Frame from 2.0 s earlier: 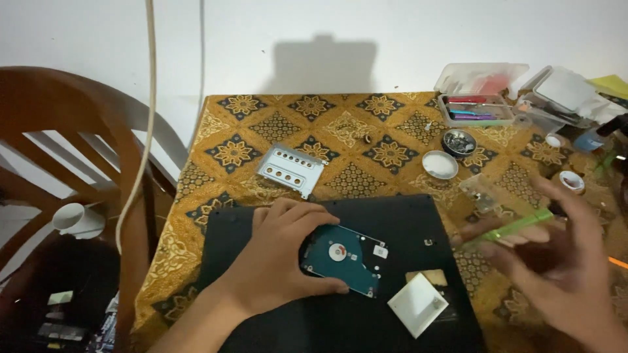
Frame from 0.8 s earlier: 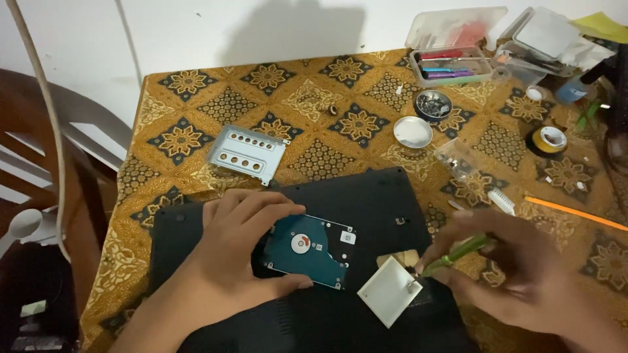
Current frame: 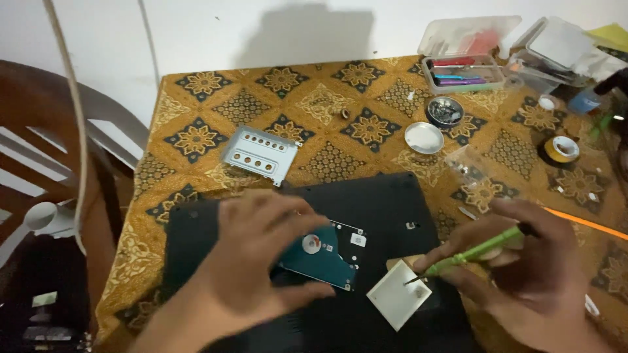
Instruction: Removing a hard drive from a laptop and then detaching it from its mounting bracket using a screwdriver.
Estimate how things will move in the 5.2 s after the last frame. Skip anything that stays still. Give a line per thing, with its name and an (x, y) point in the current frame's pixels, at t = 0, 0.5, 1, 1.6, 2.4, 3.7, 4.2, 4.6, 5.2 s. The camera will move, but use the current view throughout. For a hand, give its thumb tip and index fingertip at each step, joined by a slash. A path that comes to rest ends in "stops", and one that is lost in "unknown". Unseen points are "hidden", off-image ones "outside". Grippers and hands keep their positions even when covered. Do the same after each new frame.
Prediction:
green screwdriver: (471, 254) (418, 309) (377, 251) (367, 232) (358, 232) (307, 224) (301, 214) (296, 212) (306, 213)
left hand: (331, 296)/(328, 224) (351, 330)/(358, 306) (317, 271)/(315, 264) (288, 251)/(300, 246) (285, 244)/(294, 252) (288, 240)/(307, 234) (287, 272)/(301, 216) (298, 291)/(301, 213) (300, 288)/(303, 215)
right hand: (447, 281)/(500, 208) (474, 273)/(405, 288) (355, 268)/(373, 229) (346, 254)/(405, 180) (336, 255)/(394, 190) (312, 245)/(290, 188) (311, 240)/(284, 179) (302, 240)/(268, 180) (294, 239)/(274, 194)

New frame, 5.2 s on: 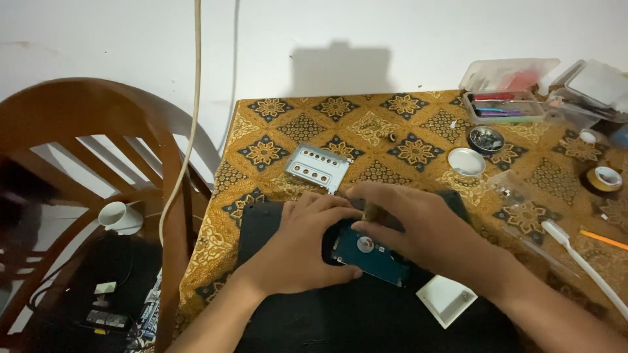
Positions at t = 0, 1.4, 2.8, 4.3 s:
hard drive with teal circuit board: (373, 251) (371, 252) (375, 251) (386, 238)
green screwdriver: (371, 211) (367, 206) (381, 202) (460, 244)
small white plastic tray: (446, 299) (446, 299) (446, 299) (468, 283)
left hand: (363, 274)/(363, 216) (366, 277)/(361, 216) (370, 278)/(359, 220) (372, 264)/(356, 216)
right hand: (360, 232)/(345, 194) (364, 228)/(349, 190) (374, 226)/(365, 170) (479, 303)/(459, 262)

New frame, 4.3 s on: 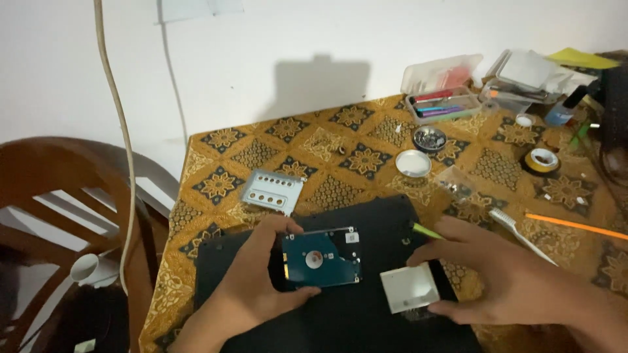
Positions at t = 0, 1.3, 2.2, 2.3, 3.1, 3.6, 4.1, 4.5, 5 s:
hard drive with teal circuit board: (322, 258) (299, 253) (343, 290) (359, 271) (457, 193) (477, 196) (466, 227) (441, 259) (417, 265)
perforated metal drive bracket: (273, 191) (273, 191) (273, 191) (273, 191) (252, 158) (333, 230) (341, 254) (338, 255) (344, 268)
small white plastic tray: (409, 288) (434, 211) stops
left hand: (319, 283)/(302, 237) (273, 223)/(260, 265) (305, 255)/(283, 295) (298, 250)/(290, 284) (218, 158)/(219, 152) (308, 253)/(303, 215) (315, 261)/(309, 228) (317, 259)/(316, 241) (328, 273)/(330, 244)
right hand: (429, 305)/(408, 266) (405, 253)/(383, 226) (374, 315)/(365, 251) (395, 276)/(388, 224) (468, 202)/(442, 168) (500, 192)/(495, 170) (486, 198)/(486, 187) (457, 244)/(475, 214) (438, 248)/(451, 224)

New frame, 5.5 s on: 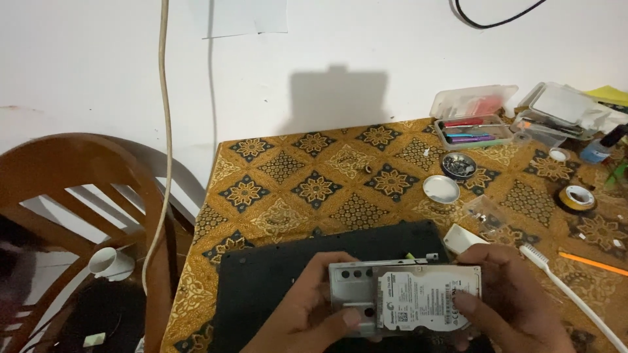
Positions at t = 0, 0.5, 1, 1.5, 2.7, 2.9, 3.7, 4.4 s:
hard drive with teal circuit board: (429, 300) (464, 321) (496, 238) (445, 316) (390, 303) (392, 306) (401, 333) (406, 339)
perforated metal drive bracket: (361, 296) (372, 290) (364, 285) (360, 307) (384, 279) (394, 277) (406, 322) (409, 330)
left hand: (356, 300)/(357, 263) (347, 286)/(347, 245) (343, 295)/(330, 252) (351, 308)/(351, 264) (354, 327)/(363, 264) (369, 330)/(367, 270) (362, 348)/(380, 336) (371, 352)/(401, 311)
right hand: (460, 290)/(461, 258) outside/(485, 305) (535, 239)/(535, 200) outside/(471, 310) (458, 302)/(448, 274) (430, 308)/(442, 279) (438, 322)/(446, 294) (443, 333)/(444, 319)

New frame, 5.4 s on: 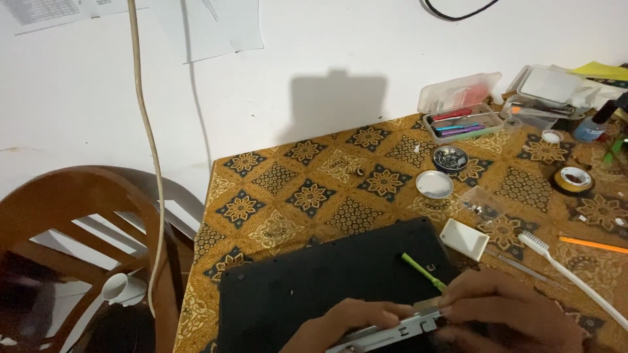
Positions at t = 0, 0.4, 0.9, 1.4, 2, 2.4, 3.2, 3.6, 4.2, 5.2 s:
hard drive with teal circuit board: (394, 341) (394, 343) hidden hidden hidden hidden hidden hidden (363, 307) (369, 303)
perforated metal drive bracket: (391, 331) (391, 332) (405, 333) (407, 325) (393, 333) (393, 337) (399, 327) (389, 333) (352, 274) (363, 280)
left hand: (361, 351)/(393, 314) outside/(396, 312) (381, 350)/(407, 315) outside/(420, 311) outside/(385, 320) outside/(384, 330) (394, 337)/(414, 322) (382, 341)/(400, 321) (330, 279)/(352, 271) (332, 271)/(366, 268)
right hand: (455, 330)/(442, 304) (451, 332)/(441, 305) (444, 330)/(441, 309) (456, 317)/(445, 288) (461, 323)/(446, 297) (466, 336)/(440, 307) (459, 341)/(437, 303) (447, 327)/(436, 301) (416, 327)/(400, 265) (412, 310)/(402, 264)

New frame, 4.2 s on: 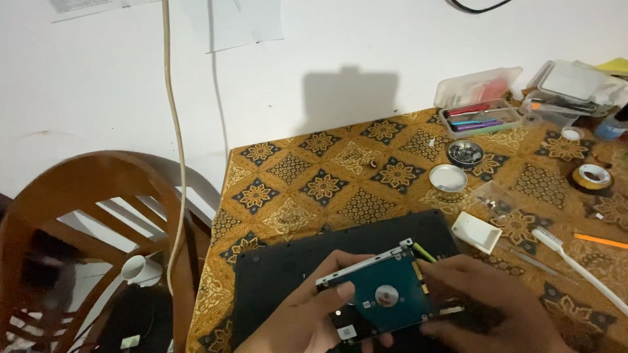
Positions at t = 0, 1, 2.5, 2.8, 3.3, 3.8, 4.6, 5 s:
hard drive with teal circuit board: (378, 297) (383, 294) (392, 312) (416, 328) (399, 311) (388, 313) (381, 313) (377, 306)
perforated metal drive bracket: (367, 265) (378, 271) (367, 307) (357, 297) (359, 304) (365, 308) (368, 312) (365, 307)
left hand: (347, 268)/(367, 262) (349, 261)/(381, 260) (380, 320)/(375, 278) (352, 289)/(363, 261) (364, 301)/(393, 263) (378, 321)/(386, 266) (377, 325)/(380, 272) (377, 314)/(377, 276)
right hand: (429, 319)/(415, 258) (425, 303)/(416, 258) (415, 299)/(423, 300) (440, 298)/(452, 280) (397, 270)/(417, 292) (398, 294)/(389, 274) (394, 324)/(382, 282) (384, 323)/(374, 277)

